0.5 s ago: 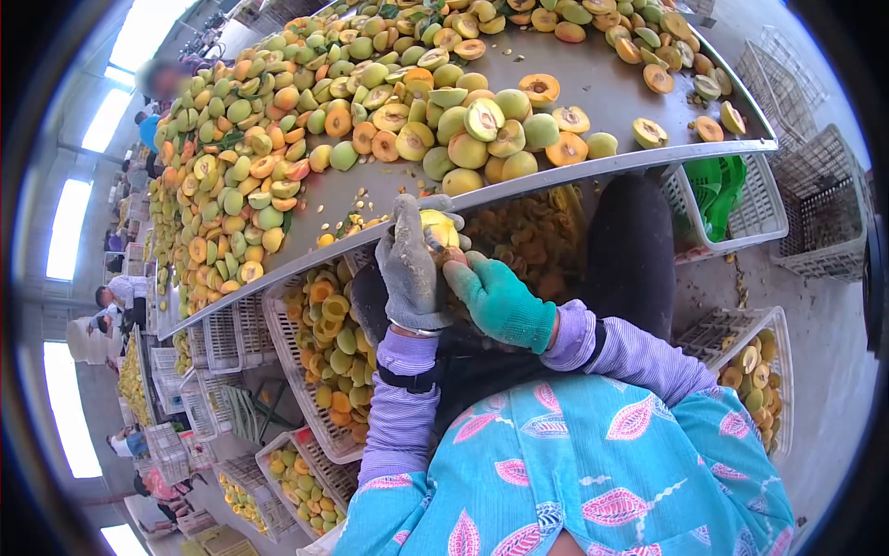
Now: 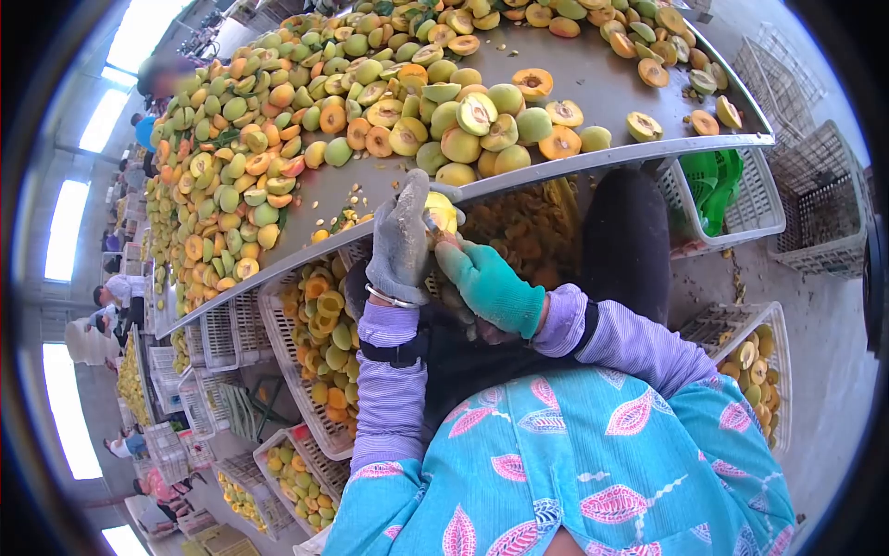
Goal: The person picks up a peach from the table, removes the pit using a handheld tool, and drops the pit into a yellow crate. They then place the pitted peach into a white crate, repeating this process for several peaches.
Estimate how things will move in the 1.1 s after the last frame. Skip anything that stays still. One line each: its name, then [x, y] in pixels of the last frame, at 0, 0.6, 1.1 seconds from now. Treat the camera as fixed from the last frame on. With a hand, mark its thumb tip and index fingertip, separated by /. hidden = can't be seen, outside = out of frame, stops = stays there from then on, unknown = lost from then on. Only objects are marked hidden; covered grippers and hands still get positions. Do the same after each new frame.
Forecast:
yellow-green peach half: [440, 214] [442, 213] [427, 248]
pitting tool with reddish-brown handle: [447, 245] [450, 258] [497, 252]
left hand: [411, 175]/[448, 191] [409, 174]/[453, 184] [427, 245]/[429, 217]
right hand: [441, 245]/[442, 270] [446, 233]/[447, 279] [493, 270]/[506, 255]

